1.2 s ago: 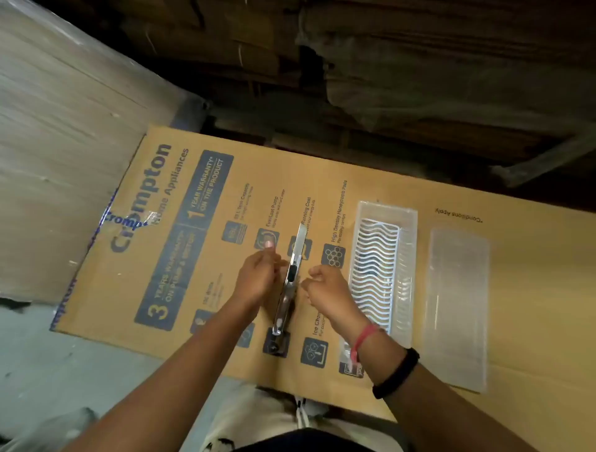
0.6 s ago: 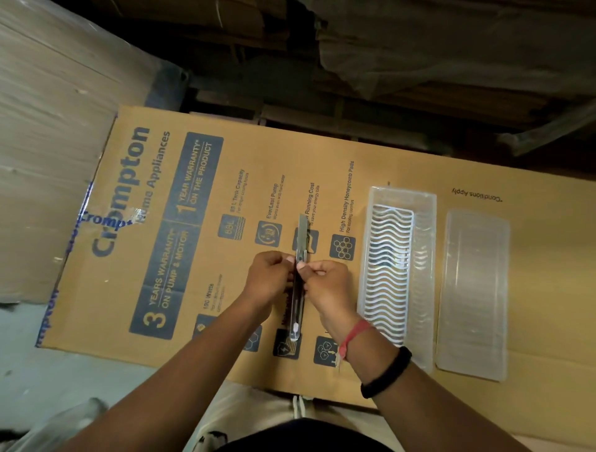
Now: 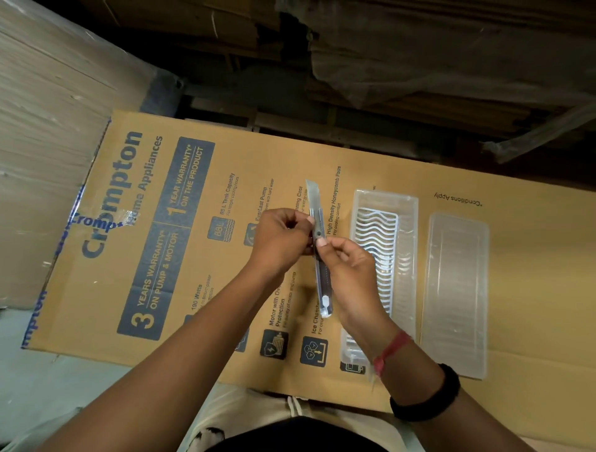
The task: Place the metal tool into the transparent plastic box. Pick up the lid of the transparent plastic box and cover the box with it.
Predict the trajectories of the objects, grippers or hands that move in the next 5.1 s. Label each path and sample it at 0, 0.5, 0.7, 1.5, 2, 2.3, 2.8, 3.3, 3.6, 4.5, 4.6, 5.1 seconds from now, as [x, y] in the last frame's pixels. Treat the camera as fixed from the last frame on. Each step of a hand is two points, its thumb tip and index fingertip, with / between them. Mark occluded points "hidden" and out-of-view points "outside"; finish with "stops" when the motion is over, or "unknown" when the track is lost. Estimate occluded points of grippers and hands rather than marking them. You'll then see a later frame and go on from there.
metal utility knife: [319, 249] [372, 260] [382, 265] [379, 266] [368, 270] [371, 276] [363, 275] stops
translucent plastic lid: [456, 293] [456, 293] [456, 293] [456, 293] [456, 293] [456, 293] [455, 292] [468, 283] [409, 279] [378, 278] [377, 279] [377, 274]
left hand: [308, 218]/[315, 230] [377, 231]/[376, 235] [394, 257]/[389, 251] [395, 279]/[387, 267] [376, 256]/[378, 232] [390, 253]/[392, 229] [419, 258]/[417, 240] [404, 254]/[402, 242] [381, 230]/[374, 245] [357, 255]/[348, 246] [355, 256]/[347, 249] [349, 254]/[348, 262]
right hand: [319, 240]/[316, 240] [375, 284]/[382, 261] [388, 291]/[394, 268] [389, 291]/[386, 287] [376, 289]/[373, 288] [401, 273]/[409, 269] [422, 303]/[464, 281] [438, 288]/[485, 266] [379, 289]/[426, 252] [346, 290]/[398, 259] [345, 290]/[399, 260] [397, 285]/[424, 268]

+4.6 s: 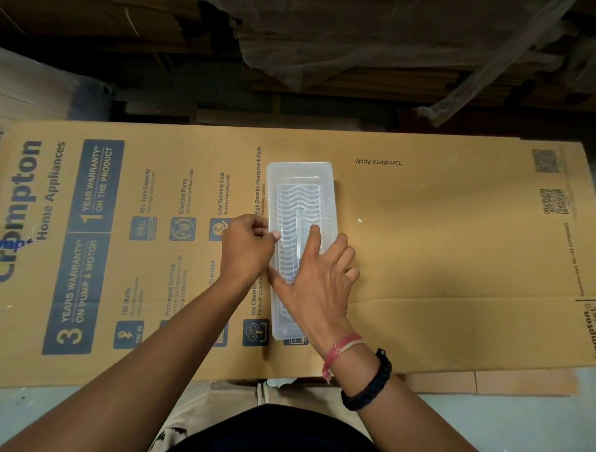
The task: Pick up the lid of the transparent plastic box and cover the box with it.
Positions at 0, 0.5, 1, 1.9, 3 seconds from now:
left hand: [277, 230]/[269, 225] [270, 229]/[273, 238] [268, 230]/[272, 242] [276, 146]/[268, 168] [269, 297]/[272, 316]
right hand: [268, 264]/[319, 227] [319, 251]/[345, 230] [342, 266]/[341, 295] [327, 153]/[323, 173] [328, 311]/[334, 313]

